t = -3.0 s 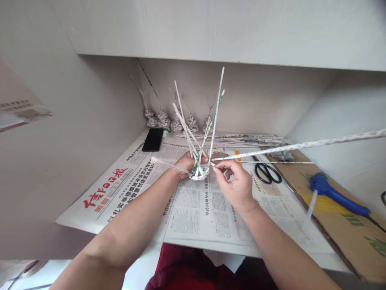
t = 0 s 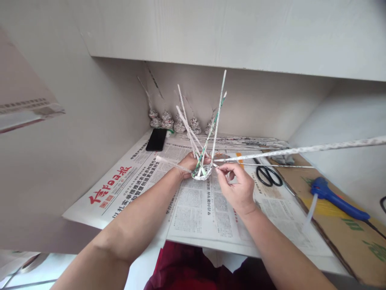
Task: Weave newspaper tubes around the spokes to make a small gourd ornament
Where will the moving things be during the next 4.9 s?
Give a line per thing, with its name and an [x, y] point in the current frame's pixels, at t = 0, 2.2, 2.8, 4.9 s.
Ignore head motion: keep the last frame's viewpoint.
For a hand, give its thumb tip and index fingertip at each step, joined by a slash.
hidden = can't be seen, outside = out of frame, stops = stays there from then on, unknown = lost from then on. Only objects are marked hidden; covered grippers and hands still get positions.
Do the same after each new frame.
woven newspaper gourd with spokes: [202, 172] [203, 176] [205, 178] [189, 171]
blue hot glue gun: [332, 196] hidden [256, 204] [324, 201]
left hand: [212, 161]/[209, 160] [216, 169]/[212, 166] [217, 170]/[213, 168] [202, 163]/[200, 162]

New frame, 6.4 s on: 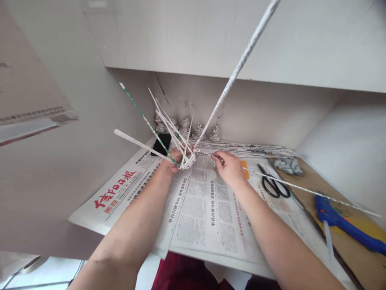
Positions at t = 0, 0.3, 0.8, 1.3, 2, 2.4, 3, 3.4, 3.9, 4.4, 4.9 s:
woven newspaper gourd with spokes: [186, 160] [194, 166] [195, 167] [195, 167] [194, 172] [192, 178] [188, 176] [186, 173] [185, 173] [183, 172] [184, 168]
long rolled newspaper tube: [280, 182] [286, 181] [285, 179] [284, 180] [287, 182] [282, 189] [271, 179] [269, 180] [268, 182] [269, 184] [264, 178]
left hand: [195, 149]/[192, 149] [202, 154]/[204, 152] [205, 154]/[204, 153] [204, 155]/[205, 154] [205, 163]/[204, 159] [203, 169]/[202, 164] [199, 163]/[198, 162] [195, 161]/[195, 159] [195, 161]/[196, 159] [193, 159]/[192, 157] [194, 156]/[191, 155]
right hand: [215, 157]/[213, 157] [219, 153]/[214, 149] [219, 155]/[211, 151] [217, 157]/[209, 154] [212, 160]/[210, 160] [204, 162]/[207, 162] [207, 162]/[207, 163] [206, 162]/[202, 160] [204, 164]/[200, 162] [206, 163]/[203, 164] [206, 162]/[204, 163]

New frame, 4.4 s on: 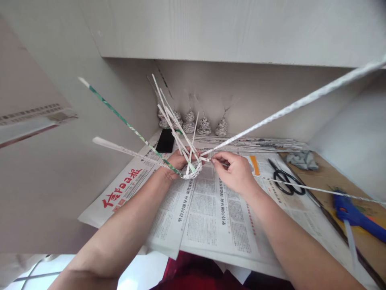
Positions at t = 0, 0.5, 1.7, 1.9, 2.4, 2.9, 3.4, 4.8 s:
long rolled newspaper tube: [289, 184] [284, 178] [281, 176] [281, 173] [281, 183] [281, 187] stops

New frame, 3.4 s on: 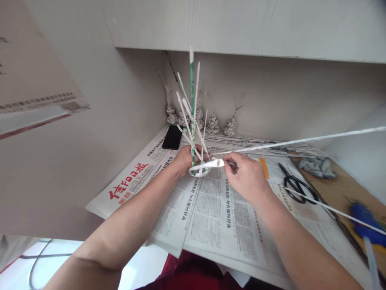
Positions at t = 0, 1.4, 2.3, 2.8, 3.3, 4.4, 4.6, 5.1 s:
woven newspaper gourd with spokes: [200, 168] [201, 169] [201, 169] [200, 169] [200, 169] [211, 175] stops
long rolled newspaper tube: [299, 194] [298, 195] [298, 193] [298, 194] [298, 192] [309, 197] stops
left hand: [213, 157]/[207, 154] [213, 159]/[207, 154] [214, 158]/[207, 154] [213, 158]/[207, 154] [212, 158]/[206, 154] [218, 165]/[211, 164] [216, 165]/[211, 163] [214, 163]/[209, 162]

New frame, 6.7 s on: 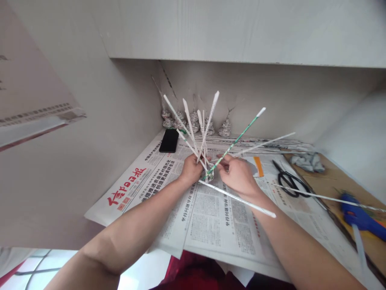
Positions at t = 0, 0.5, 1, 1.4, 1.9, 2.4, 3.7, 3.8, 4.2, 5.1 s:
woven newspaper gourd with spokes: [207, 175] [206, 173] [207, 175] [204, 175] [207, 177] [211, 180] [217, 191] stops
long rolled newspaper tube: [299, 192] [298, 191] [298, 193] [301, 194] [304, 194] [310, 194] [325, 201] [324, 201] [321, 199] [324, 199]
left hand: [210, 159]/[208, 161] [207, 160]/[206, 161] [208, 159]/[207, 158] [209, 159]/[209, 160] [209, 159]/[208, 161] [212, 166]/[214, 163] [213, 192]/[221, 183] [213, 190]/[220, 185] [215, 188]/[221, 183] [215, 188]/[222, 182]
right hand: [220, 164]/[218, 156] [218, 166]/[217, 165] [208, 168]/[213, 169] [208, 168]/[211, 167] [210, 187]/[210, 177] [215, 178]/[216, 173] [220, 180]/[217, 177] [220, 180]/[217, 178] [222, 178]/[218, 175] [220, 181]/[217, 179]

